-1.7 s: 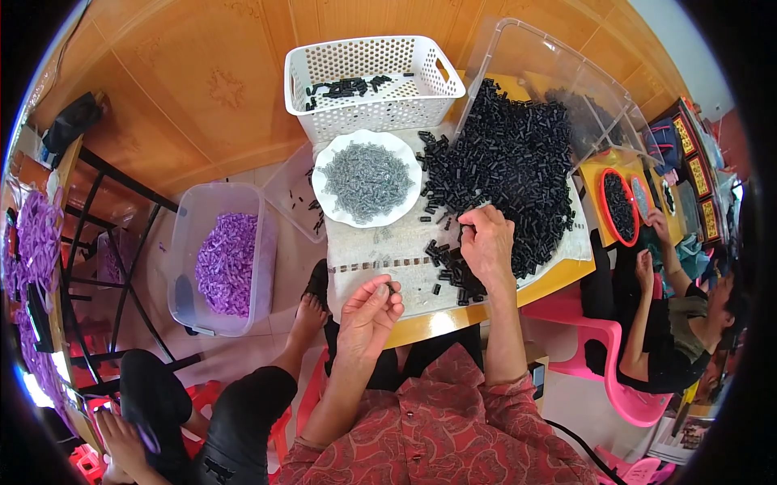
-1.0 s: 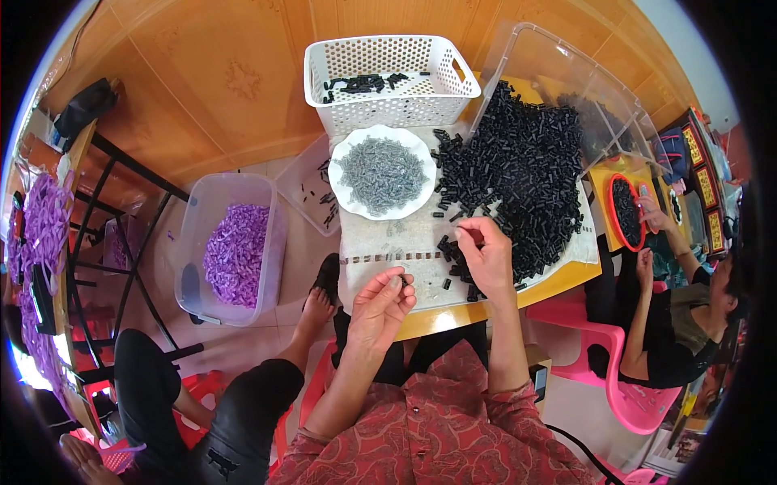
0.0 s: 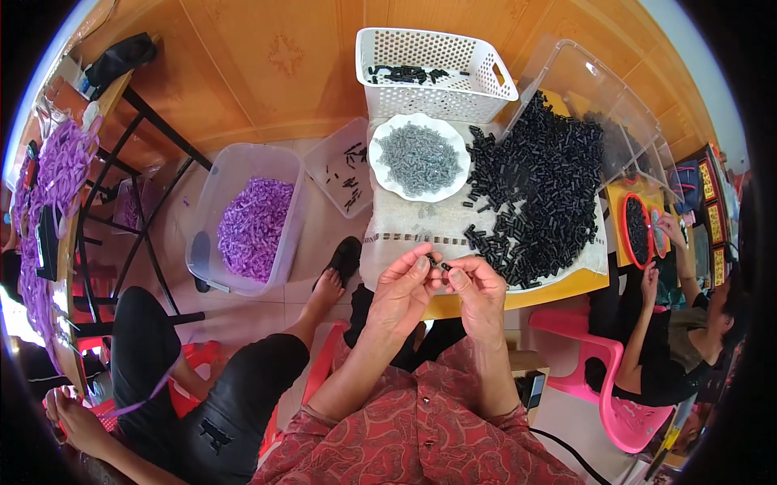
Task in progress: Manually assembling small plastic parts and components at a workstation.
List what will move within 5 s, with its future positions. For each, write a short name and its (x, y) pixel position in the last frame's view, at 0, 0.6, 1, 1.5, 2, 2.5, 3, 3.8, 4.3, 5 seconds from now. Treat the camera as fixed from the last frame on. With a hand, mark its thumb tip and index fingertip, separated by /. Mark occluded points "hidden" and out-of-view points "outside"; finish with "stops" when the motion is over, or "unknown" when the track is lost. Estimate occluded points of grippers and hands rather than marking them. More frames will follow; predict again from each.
small black plastic insert: (446, 267) (438, 266) (438, 267) (436, 267) (434, 267) (434, 267) (435, 267) (438, 270) (435, 270) (430, 274)
right hand: (452, 271)/(449, 264) (444, 273)/(443, 267) (442, 273)/(444, 270) (441, 272)/(441, 272) (437, 273)/(443, 271) (440, 274)/(444, 270) (439, 272)/(443, 270) (443, 278)/(443, 273) (437, 277)/(444, 264) (435, 280)/(440, 276)

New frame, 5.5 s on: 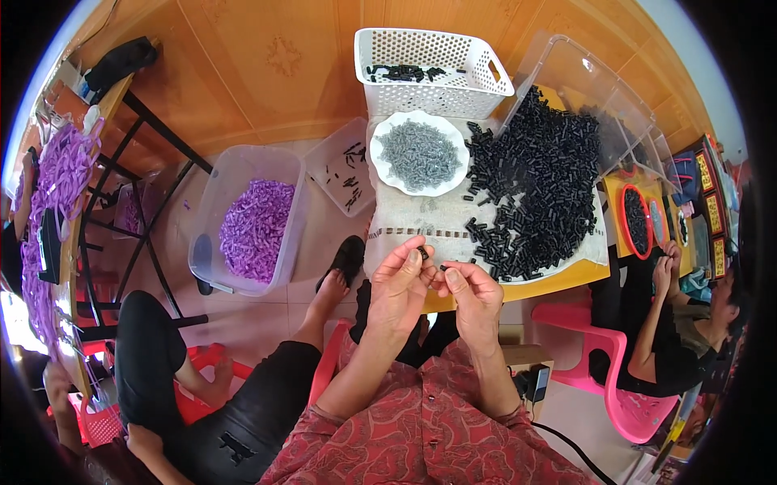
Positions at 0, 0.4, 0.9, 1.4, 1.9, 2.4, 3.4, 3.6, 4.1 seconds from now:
small black plastic sleeve: (422, 252) (430, 260) (431, 263) (433, 266) (433, 270) (440, 278) (441, 282) (441, 282) (450, 279)
left hand: (414, 255)/(420, 238) (420, 262)/(424, 245) (421, 267)/(423, 250) (423, 269)/(425, 252) (423, 268)/(430, 250) (426, 274)/(434, 255) (432, 275)/(438, 260) (432, 276)/(439, 259) (441, 289)/(449, 256)
right hand: (451, 272)/(442, 266) (450, 278)/(443, 274) (445, 278)/(439, 277) (442, 276)/(437, 275) (438, 280)/(452, 258) (435, 289)/(446, 267) (438, 294)/(453, 274) (435, 296)/(450, 272) (444, 290)/(458, 269)

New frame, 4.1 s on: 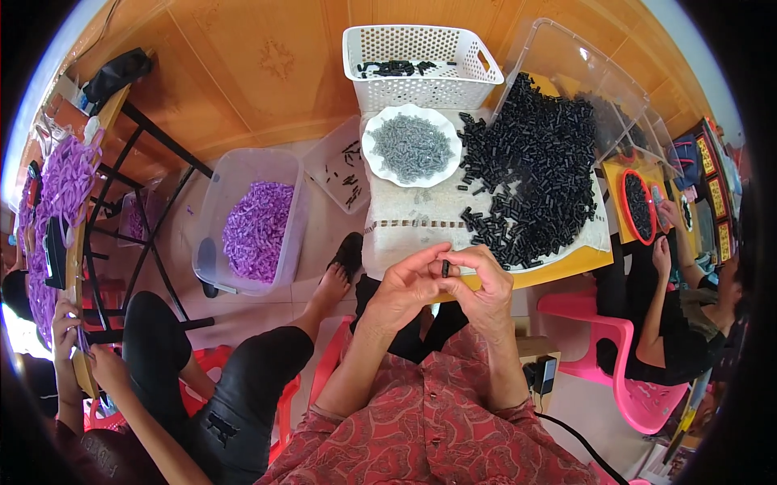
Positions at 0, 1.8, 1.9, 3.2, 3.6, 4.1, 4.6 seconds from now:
left hand: (437, 278)/(445, 245) (441, 280)/(442, 250) (441, 278)/(441, 248) (403, 62)/(402, 64) (409, 192)/(413, 190) (422, 245)/(424, 236) (320, 166)/(321, 166)
right hand: (440, 280)/(453, 257) (446, 278)/(451, 262) (445, 278)/(449, 262) (485, 227)/(485, 221) (485, 203)/(481, 195) (429, 251)/(432, 241) (428, 268)/(431, 258)

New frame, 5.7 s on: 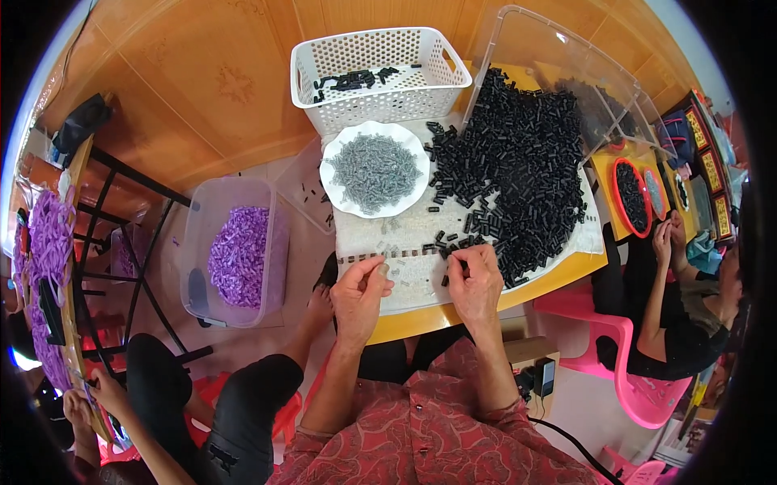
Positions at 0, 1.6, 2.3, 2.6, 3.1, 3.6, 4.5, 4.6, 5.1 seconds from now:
small black plastic tube: (433, 210) (433, 210) (433, 210) (436, 215) (399, 270) (368, 272) (371, 274) (375, 275) (386, 282)
small translucent grey plastic insert: hidden hidden hidden hidden hidden hidden hidden (411, 252) (396, 292)
right hand: (456, 261)/(458, 256) (462, 267)/(462, 260) (448, 217)/(446, 209) (444, 222)/(443, 215) (410, 277)/(408, 270) (414, 263)/(413, 257) (412, 252)/(416, 247) (417, 256)/(420, 252) (403, 293)/(403, 284)

